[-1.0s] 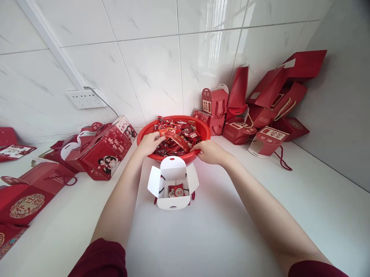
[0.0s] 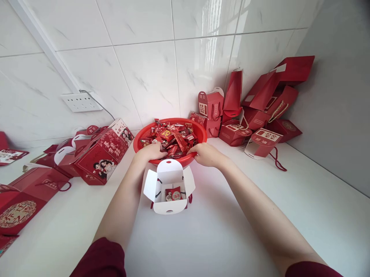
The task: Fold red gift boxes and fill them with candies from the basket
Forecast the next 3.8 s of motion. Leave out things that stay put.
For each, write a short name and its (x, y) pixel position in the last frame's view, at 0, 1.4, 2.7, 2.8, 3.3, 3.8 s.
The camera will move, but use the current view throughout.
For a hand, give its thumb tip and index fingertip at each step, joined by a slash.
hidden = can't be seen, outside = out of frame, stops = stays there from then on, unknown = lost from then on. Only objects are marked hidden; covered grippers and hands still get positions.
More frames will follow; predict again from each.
small dark red wrapped candy: hidden hidden (163, 141) (162, 152) (170, 193) hidden
left hand: (166, 155)/(163, 151) (163, 143)/(164, 135) (156, 139)/(159, 138) (157, 139)/(160, 138) (139, 191)/(150, 179) (161, 197)/(167, 191)
right hand: (198, 156)/(188, 157) (198, 156)/(188, 158) (167, 142)/(162, 134) (165, 156)/(158, 146) (201, 200)/(199, 173) (180, 188)/(180, 176)

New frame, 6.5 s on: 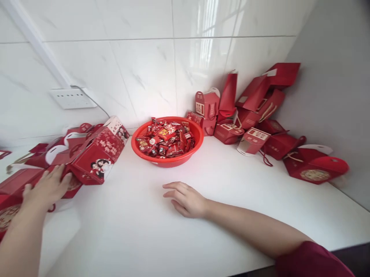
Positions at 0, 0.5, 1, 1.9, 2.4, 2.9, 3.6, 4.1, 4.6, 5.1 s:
pinkish-red gift box with double happiness label: (253, 142) (253, 142) (250, 143) (190, 190) (191, 193) (186, 191) (193, 192) (195, 189) (187, 184) (187, 184)
right hand: (175, 202)/(166, 198) (234, 132)/(236, 132) (260, 129)/(257, 134) (202, 178)/(198, 185) (217, 187)/(204, 192) (208, 184)/(201, 192) (189, 183)/(192, 174) (195, 170)/(191, 176) (191, 141)/(188, 144) (190, 150)/(188, 153)

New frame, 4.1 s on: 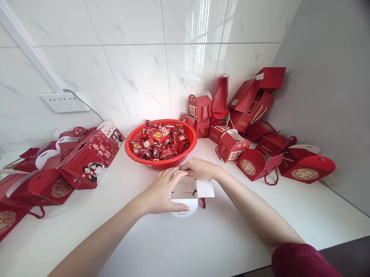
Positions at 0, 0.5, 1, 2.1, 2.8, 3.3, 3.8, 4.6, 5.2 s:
pinkish-red gift box with double happiness label: (186, 192) (179, 188) stops
flat red candy packet with round logo: hidden hidden hidden (174, 161) (179, 192) (179, 192) (179, 192) (179, 192) hidden
red snack packet with gold lettering: hidden hidden hidden hidden hidden hidden (171, 148) (183, 179) (179, 193)
left hand: (187, 210)/(189, 173) (169, 165)/(169, 151) (150, 151)/(148, 140) (170, 160)/(169, 163) (151, 154)/(146, 148) (153, 149)/(137, 147) (165, 146)/(168, 144) (144, 137)/(148, 136) (147, 156)/(142, 154)
right hand: (187, 173)/(184, 179) (182, 143)/(179, 147) (182, 153)/(180, 155) (186, 149)/(184, 150) (186, 151)/(184, 152) (187, 151)/(185, 152) (174, 140)/(167, 137) (181, 165)/(174, 164) (182, 160)/(182, 161)

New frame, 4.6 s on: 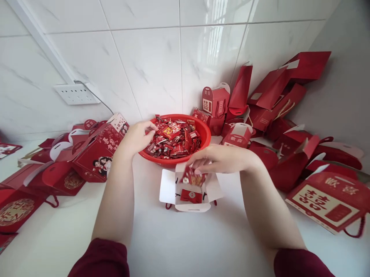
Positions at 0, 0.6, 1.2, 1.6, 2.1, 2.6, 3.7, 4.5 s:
pinkish-red gift box with double happiness label: (191, 189) (191, 189) (191, 189) (191, 189) (191, 189) (191, 195) (173, 206) (29, 239)
red snack packet with gold lettering: (194, 178) (188, 193) (188, 193) (188, 193) (188, 193) (188, 193) hidden hidden
small shiny red wrapped candy: hidden hidden (155, 138) (177, 142) hidden hidden hidden hidden
left hand: (153, 132)/(158, 131) (156, 151)/(150, 149) (163, 136)/(160, 132) (173, 144)/(176, 142) (155, 173)/(161, 176) (179, 217)/(179, 180) (183, 224)/(184, 193) (38, 234)/(26, 221)
right hand: (195, 166)/(187, 164) (195, 159)/(195, 160) (198, 150)/(195, 151) (201, 147)/(198, 149) (218, 152)/(213, 154) (210, 235)/(205, 169) (189, 217)/(180, 192) (196, 219)/(185, 210)

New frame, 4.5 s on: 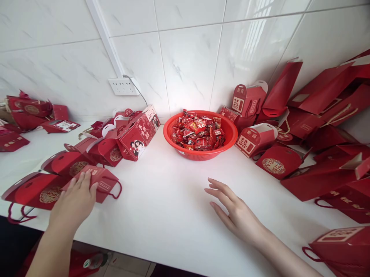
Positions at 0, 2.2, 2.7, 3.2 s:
pinkish-red gift box with double happiness label: (94, 183) (100, 168) stops
dark red gift box with round gold emblem: (279, 162) (254, 172) (221, 187) (218, 184)
right hand: (216, 204)/(206, 193) (258, 160)/(249, 163) (245, 180)/(235, 195) (244, 185)/(227, 187)

